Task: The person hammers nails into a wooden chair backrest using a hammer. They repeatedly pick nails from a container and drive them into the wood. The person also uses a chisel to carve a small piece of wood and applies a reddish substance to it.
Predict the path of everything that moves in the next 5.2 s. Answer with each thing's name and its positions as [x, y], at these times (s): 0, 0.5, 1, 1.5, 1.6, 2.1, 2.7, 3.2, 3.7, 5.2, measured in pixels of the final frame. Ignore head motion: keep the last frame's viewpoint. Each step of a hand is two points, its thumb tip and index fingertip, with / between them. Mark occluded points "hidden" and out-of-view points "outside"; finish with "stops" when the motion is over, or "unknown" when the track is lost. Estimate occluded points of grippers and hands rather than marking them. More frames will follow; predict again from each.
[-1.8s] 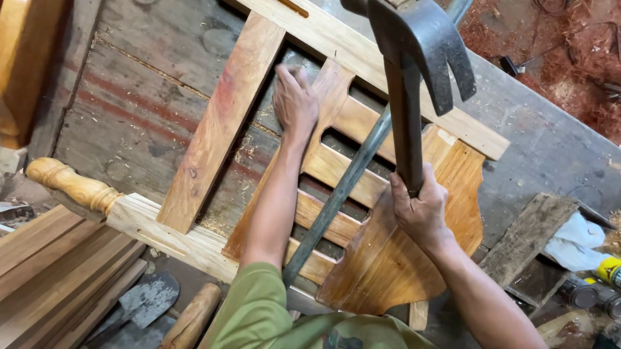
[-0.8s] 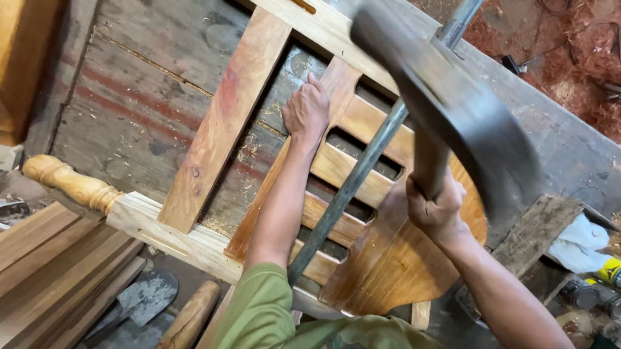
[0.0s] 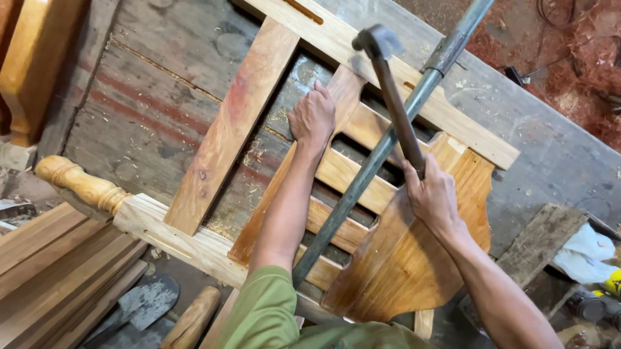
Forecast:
claw hammer: [392, 97] [388, 106] [460, 211] outside outside outside outside outside outside outside
small nail: hidden hidden hidden hidden hidden hidden [577, 343] [474, 328] [463, 327] outside
left hand: [321, 86]/[322, 107] [321, 87]/[323, 109] [322, 90]/[319, 105] [319, 146]/[310, 134] [305, 170]/[296, 150] [360, 304]/[347, 293] outside [473, 332]/[478, 329] [465, 329]/[468, 326] outside
right hand: [404, 165]/[417, 172] [399, 169]/[412, 173] [444, 252]/[456, 257] outside outside [538, 282]/[535, 281] [583, 342]/[574, 339] [591, 315]/[594, 304] [527, 277]/[522, 277] outside

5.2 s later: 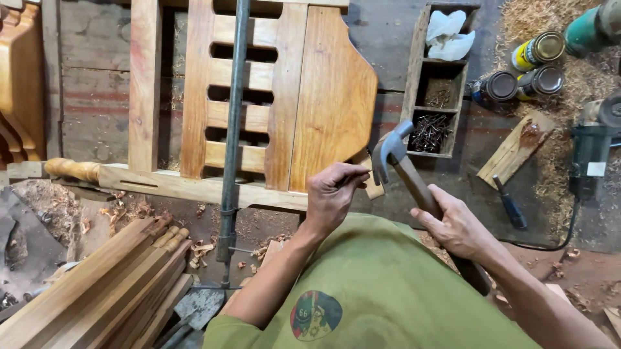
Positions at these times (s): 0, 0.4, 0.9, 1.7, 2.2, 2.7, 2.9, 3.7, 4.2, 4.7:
claw hammer: [419, 191] [423, 206] [435, 208] [438, 204] [431, 173] [312, 45] [297, 41] [293, 36] [281, 43] [232, 8]
small nail: [368, 172] [373, 194] [350, 186] hidden hidden hidden outside outside outside outside
left hand: [368, 175]/[369, 169] [362, 195]/[373, 194] [350, 193]/[349, 183] [337, 184]/[340, 188] [250, 108]/[253, 105] outside outside outside stops
right hand: [418, 210]/[425, 205] [424, 229]/[436, 223] [433, 234]/[447, 229] [441, 227]/[459, 226] [404, 211]/[414, 204] [301, 102]/[305, 110] [291, 92]/[296, 102] [286, 85]/[292, 96] [283, 83]/[288, 92] [250, 43]/[261, 39]

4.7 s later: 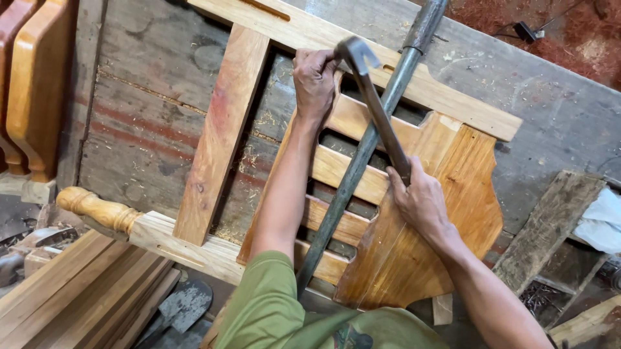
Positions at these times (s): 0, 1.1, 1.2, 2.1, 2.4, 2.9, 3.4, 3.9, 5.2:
claw hammer: [376, 111] [386, 107] [385, 108] [397, 100] [391, 102] [406, 99] [413, 108] [384, 110] [372, 114]
left hand: [339, 60]/[337, 55] [340, 60]/[340, 56] [341, 60]/[340, 55] [305, 81]/[296, 75] [313, 83]/[305, 91] [311, 82]/[305, 91] [313, 84]/[303, 91] stops
right hand: [390, 172]/[400, 163] [387, 174]/[396, 174] [384, 174]/[394, 175] [381, 176]/[391, 182] [384, 172]/[392, 174] [382, 177]/[388, 181] [388, 180]/[395, 185] [378, 175]/[390, 179] [379, 169]/[395, 173]

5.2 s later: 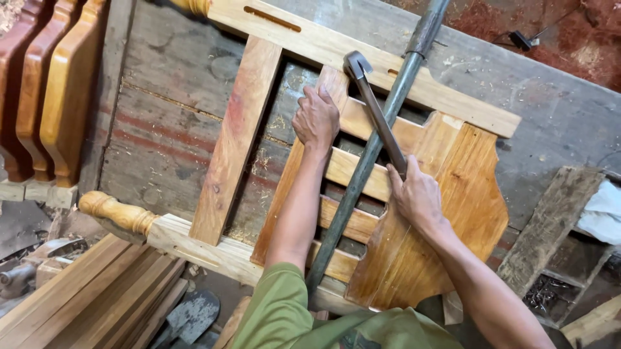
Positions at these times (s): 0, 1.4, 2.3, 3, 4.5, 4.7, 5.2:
claw hammer: [377, 114] [506, 348] outside stops
small wood piece with reddish putty: [595, 320] [595, 320] [595, 320] [595, 320] outside outside outside
blue-handled chisel: outside outside outside outside [483, 324] [414, 300] [401, 293]
left hand: [324, 90]/[315, 98] outside/[354, 332] [359, 327]/[357, 307] [375, 333]/[369, 326] outside outside outside
right hand: [385, 167]/[400, 171] outside outside/[566, 348] outside outside [414, 335]/[417, 328] [395, 324]/[399, 322]

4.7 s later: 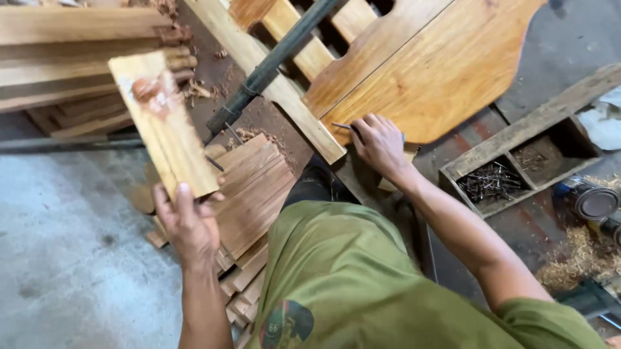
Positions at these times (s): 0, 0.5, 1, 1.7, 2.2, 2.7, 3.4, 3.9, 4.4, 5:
small wood piece with reddish putty: [164, 126] [190, 145] [215, 152] [239, 153] [267, 158] [295, 157] [236, 138] [237, 148] [241, 149] [247, 149]
blue-handled chisel: [367, 132] [335, 114] [334, 119] [357, 138] [321, 164] [284, 189] [349, 119] [339, 109] [335, 111] [354, 124]
left hand: [182, 182]/[176, 176] [196, 190]/[195, 187] [218, 195]/[219, 193] [236, 195]/[238, 193] [252, 193]/[261, 189] [275, 190]/[282, 188] [223, 181]/[233, 176] [225, 191]/[231, 179] [227, 191]/[236, 181] [233, 191]/[241, 180]
right hand: [349, 132]/[355, 128] [336, 125]/[341, 125] [343, 132]/[348, 127] [356, 145]/[361, 144] [351, 159]/[351, 153] [319, 176]/[323, 172] [347, 133]/[346, 128] [332, 123]/[339, 123] [331, 126]/[339, 125] [348, 141]/[353, 141]

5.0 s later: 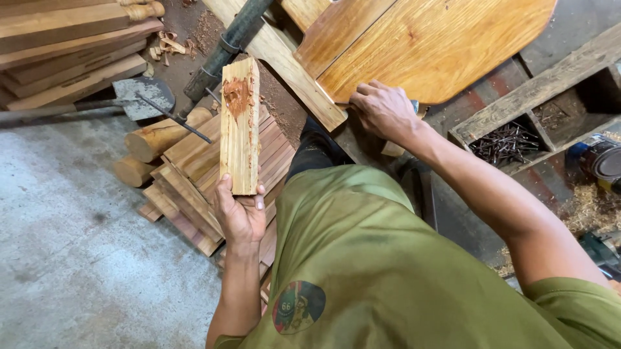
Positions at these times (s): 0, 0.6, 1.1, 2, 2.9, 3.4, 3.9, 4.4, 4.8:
small wood piece with reddish putty: [240, 127] [243, 127] [273, 129] [308, 137] [311, 128] [323, 140] [326, 138] [273, 85] [233, 86]
blue-handled chisel: [378, 105] [384, 114] [380, 123] [372, 118] [389, 120] [389, 136] [407, 126] [428, 100] [362, 87]
left hand: [229, 175]/[236, 162] [231, 176]/[239, 164] [254, 174]/[261, 170] [281, 175]/[291, 172] [277, 170]/[290, 169] [287, 173]/[300, 168] [291, 168]/[303, 162] [246, 128]/[259, 129] [210, 132]/[223, 129]
right hand: [354, 108]/[360, 108] [361, 120]/[365, 118] [368, 125]/[365, 117] [357, 115]/[366, 110] [373, 116]/[374, 110] [380, 112]/[376, 115] [385, 115]/[388, 115] [408, 90]/[408, 85] [336, 85]/[339, 82]

